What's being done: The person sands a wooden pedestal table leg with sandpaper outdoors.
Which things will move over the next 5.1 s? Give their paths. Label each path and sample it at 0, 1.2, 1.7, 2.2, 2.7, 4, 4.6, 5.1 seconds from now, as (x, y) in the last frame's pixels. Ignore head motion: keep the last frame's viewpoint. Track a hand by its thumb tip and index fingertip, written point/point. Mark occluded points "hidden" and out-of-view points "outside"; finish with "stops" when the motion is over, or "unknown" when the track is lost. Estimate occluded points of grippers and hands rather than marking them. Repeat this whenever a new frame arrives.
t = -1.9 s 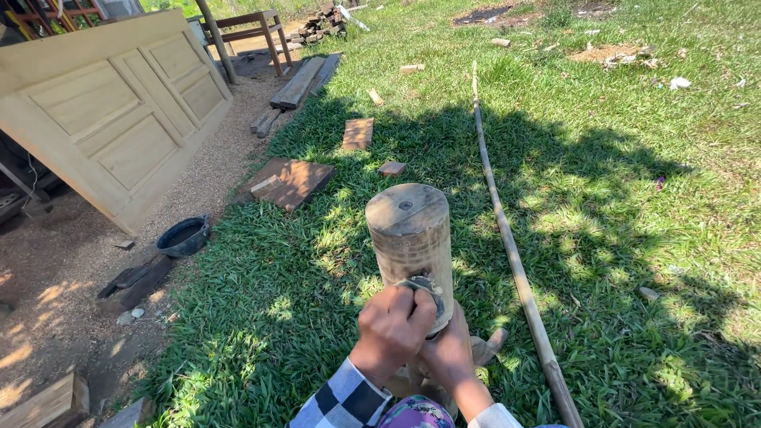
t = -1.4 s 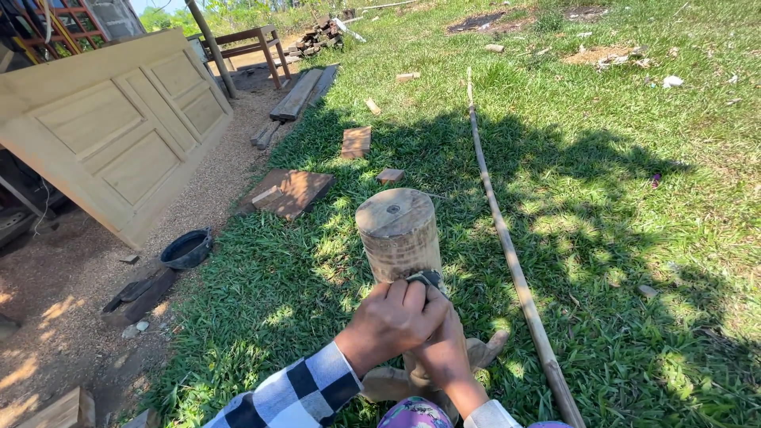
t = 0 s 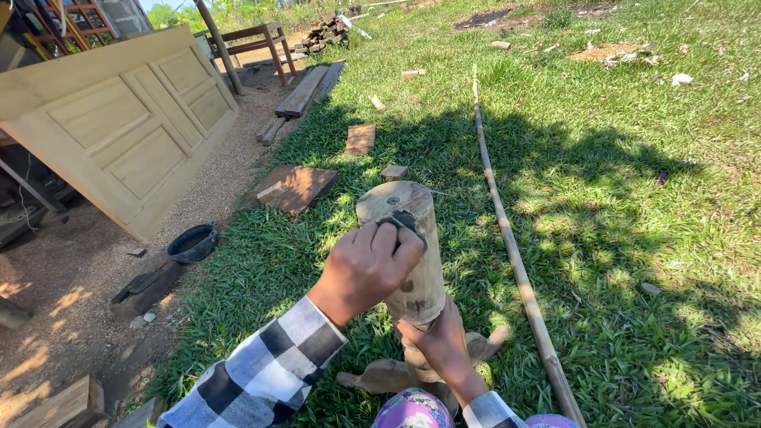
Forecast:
folded dark gray sandpaper: (403, 227) (401, 232) (407, 228) (414, 249) (394, 228) (378, 214) (399, 230) (395, 240)
left hand: (406, 245)/(404, 237) (399, 249)/(402, 246) (413, 248)/(409, 247) (419, 267)/(411, 270) (398, 251)/(394, 249) (387, 233)/(383, 224) (412, 247)/(407, 241) (405, 253)/(400, 246)

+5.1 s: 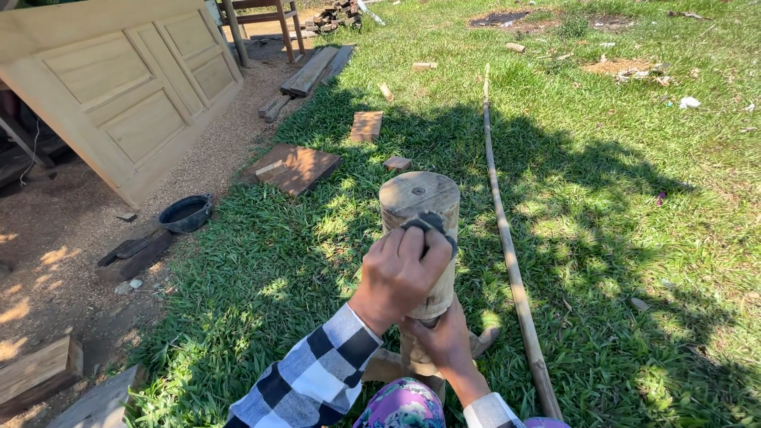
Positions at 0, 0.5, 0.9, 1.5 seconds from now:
folded dark gray sandpaper: (428, 229) (427, 227) (422, 202) (400, 204)
left hand: (436, 243)/(432, 235) (431, 246)/(430, 236) (423, 225)/(425, 212) (409, 224)/(405, 204)

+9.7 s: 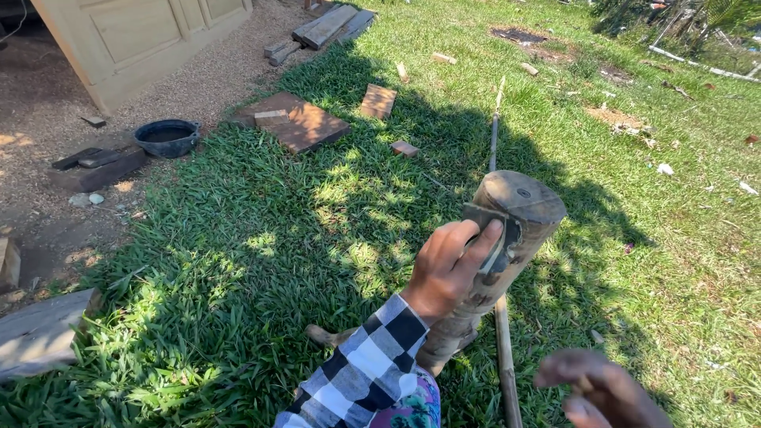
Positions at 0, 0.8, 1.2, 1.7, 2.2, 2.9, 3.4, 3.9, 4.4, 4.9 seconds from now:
folded dark gray sandpaper: (493, 237) (477, 252) (491, 245) (493, 241) (495, 273) (519, 295) (539, 269) (549, 252) (536, 239) (536, 232)
left hand: (476, 256)/(494, 230) (468, 263)/(481, 233) (480, 257)/(497, 224) (481, 258)/(497, 221) (481, 286)/(500, 257) (499, 303)/(527, 279) (519, 278)/(556, 252) (524, 265)/(567, 237) (508, 259)/(556, 233) (510, 254)/(554, 223)

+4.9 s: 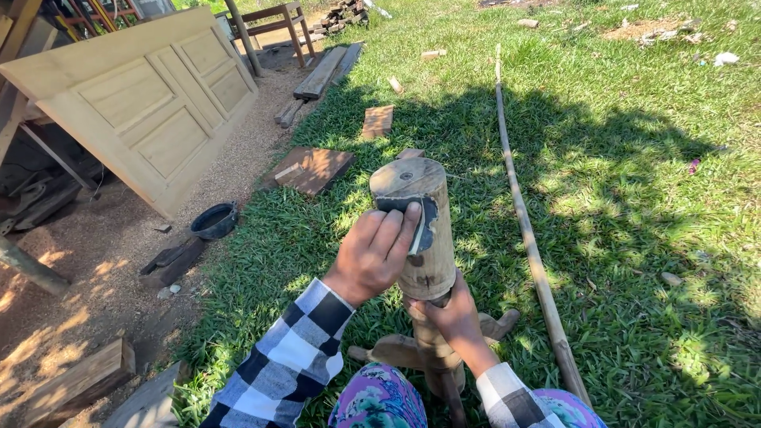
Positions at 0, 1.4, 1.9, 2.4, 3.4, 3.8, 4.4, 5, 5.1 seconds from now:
folded dark gray sandpaper: (409, 220) (402, 221) (399, 214) (401, 225) (412, 217) (422, 215) (421, 231) (411, 215) (416, 239)
left hand: (399, 247)/(415, 208) (402, 246)/(407, 213) (398, 240)/(402, 207) (400, 245)/(405, 212) (413, 244)/(423, 206) (420, 242)/(431, 205) (417, 248)/(430, 213) (408, 242)/(418, 205) (408, 255)/(420, 221)

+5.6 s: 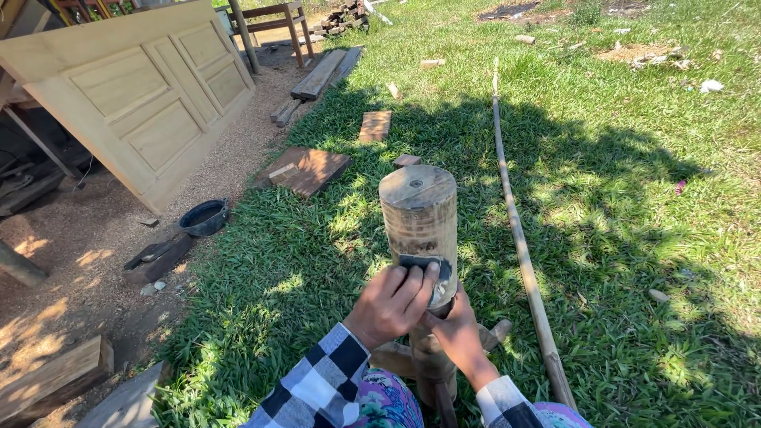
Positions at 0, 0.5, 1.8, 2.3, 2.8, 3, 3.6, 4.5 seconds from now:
folded dark gray sandpaper: (428, 275) (401, 258) (368, 225) (373, 221) (378, 227) (384, 251) (360, 313) (343, 327)
left hand: (417, 288)/(431, 258) (400, 267)/(401, 241) (373, 244)/(362, 217) (380, 244)/(367, 213) (384, 246)/(372, 217) (387, 260)/(377, 233) (356, 331)/(360, 319) (333, 325)/(337, 323)
right hand: (417, 312)/(438, 275) (418, 314)/(434, 281) (414, 312)/(433, 277) (411, 310)/(436, 277) (416, 307)/(439, 277) (423, 311)/(426, 288) (485, 290)/(471, 268) (451, 364)/(447, 365)

